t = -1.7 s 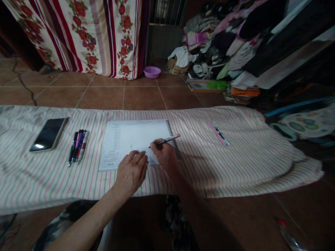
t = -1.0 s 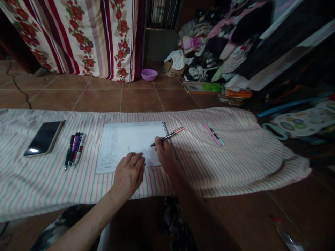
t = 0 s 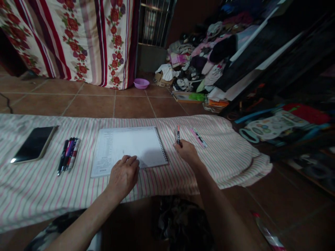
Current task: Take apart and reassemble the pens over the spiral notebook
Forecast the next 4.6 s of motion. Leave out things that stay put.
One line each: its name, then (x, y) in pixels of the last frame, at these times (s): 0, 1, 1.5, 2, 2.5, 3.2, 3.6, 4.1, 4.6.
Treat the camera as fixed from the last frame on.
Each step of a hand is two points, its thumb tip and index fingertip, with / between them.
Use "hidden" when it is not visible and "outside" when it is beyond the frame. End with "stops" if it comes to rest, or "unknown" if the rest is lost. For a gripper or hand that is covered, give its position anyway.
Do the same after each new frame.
white and red pen: (74, 155) (74, 155) (74, 155) (74, 155) (74, 155) (79, 144) (85, 147) (108, 149) (125, 151)
purple and black pen: (70, 151) (70, 151) (70, 151) (70, 151) (70, 151) (73, 143) (78, 142) (84, 155) (84, 155)
left hand: (137, 167)/(140, 165) (135, 168)/(139, 166) (132, 164)/(135, 164) (73, 148)/(76, 148) (74, 154)/(73, 156) (84, 153)/(82, 156) (85, 151)/(82, 149) (110, 150)/(110, 147) (123, 155)/(127, 150)
right hand: (176, 144)/(176, 146) (178, 141)/(181, 140) (153, 144)/(152, 143) (143, 148)/(141, 149) (140, 149)/(138, 149) (142, 148)/(139, 148) (141, 148)/(138, 149) (137, 149)/(134, 148) (134, 147)/(132, 144)

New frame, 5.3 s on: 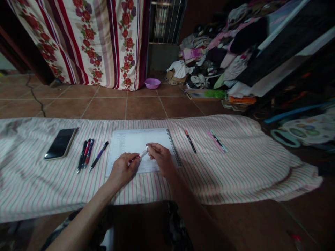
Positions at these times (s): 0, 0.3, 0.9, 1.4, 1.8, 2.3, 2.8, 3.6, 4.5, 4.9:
white and red pen: (140, 156) (140, 156) (129, 148) (135, 146) (151, 147) (148, 153) (146, 154) stops
left hand: (138, 159)/(140, 156) (139, 160)/(141, 156) (133, 150)/(132, 149) (133, 150)/(132, 146) (134, 149)/(139, 148) (140, 159)/(143, 155) (140, 159)/(143, 157) (140, 159)/(141, 155) (138, 158)/(139, 157) (137, 157)/(138, 158)
right hand: (148, 148)/(146, 146) (149, 148)/(145, 145) (147, 151)/(143, 149) (145, 150)/(143, 149) (151, 145)/(148, 144) (146, 150)/(143, 148) (147, 149)/(146, 151) (147, 149)/(147, 153) (147, 150)/(148, 155) (147, 149)/(147, 151)

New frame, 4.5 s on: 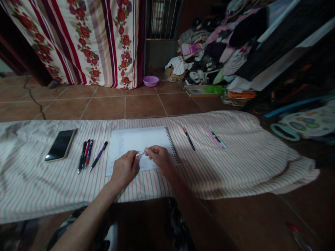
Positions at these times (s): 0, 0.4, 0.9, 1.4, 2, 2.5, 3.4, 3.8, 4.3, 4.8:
right hand: (146, 149)/(147, 154) (146, 147)/(145, 150) (146, 151)/(145, 150) (147, 150)/(147, 155) (148, 151)/(146, 149) (149, 150)/(148, 149) (150, 149)/(149, 147) stops

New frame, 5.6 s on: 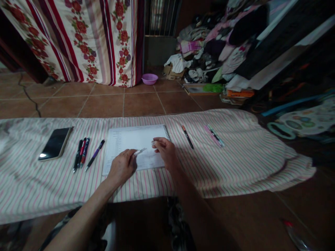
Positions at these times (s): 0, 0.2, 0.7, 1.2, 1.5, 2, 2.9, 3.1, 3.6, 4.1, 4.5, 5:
small clear pen cap: (154, 143) (156, 142) (159, 140) (159, 139) hidden hidden hidden hidden hidden (159, 138) stops
right hand: (155, 142)/(154, 140) (157, 141)/(156, 140) (160, 141)/(157, 139) (161, 142)/(156, 138) (159, 143)/(155, 141) (160, 143)/(155, 142) (163, 136)/(159, 133) (159, 138)/(156, 135) (147, 148)/(146, 146) (146, 149)/(144, 148) (147, 148)/(145, 148) (149, 146)/(147, 146)

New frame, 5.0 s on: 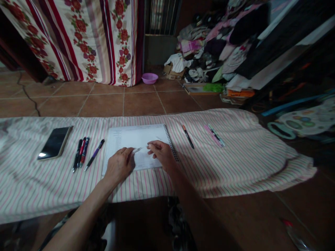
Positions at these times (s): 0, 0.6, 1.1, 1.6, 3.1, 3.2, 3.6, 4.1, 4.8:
right hand: (149, 145)/(148, 146) (147, 147)/(145, 146) (148, 148)/(146, 147) (148, 149)/(145, 148) (148, 154)/(145, 151) (148, 153)/(145, 149) (144, 151)/(142, 146) (145, 150)/(142, 151) (149, 148)/(146, 149)

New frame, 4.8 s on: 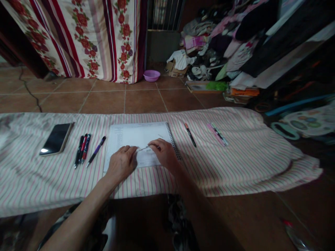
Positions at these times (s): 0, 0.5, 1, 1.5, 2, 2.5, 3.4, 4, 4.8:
white and red pen: (138, 150) (135, 150) (134, 150) (133, 148) (131, 148) (132, 148) (131, 145) (130, 146) (122, 150)
thin pen ink refill: (145, 147) (147, 146) (150, 144) (152, 142) (151, 142) (150, 143) (148, 139) (141, 141) (144, 142)
left hand: (134, 154)/(138, 149) (132, 153)/(135, 149) (130, 153)/(133, 150) (128, 152)/(132, 148) (128, 150)/(132, 147) (129, 151)/(133, 147) (130, 144)/(132, 144) (137, 143)/(136, 142) (145, 149)/(144, 144)
right hand: (151, 145)/(148, 147) (158, 143)/(154, 144) (164, 141)/(160, 141) (165, 140)/(162, 140) (164, 140)/(161, 140) (163, 140)/(160, 141) (160, 139)/(157, 139) (154, 142)/(151, 143) (149, 145)/(148, 144)

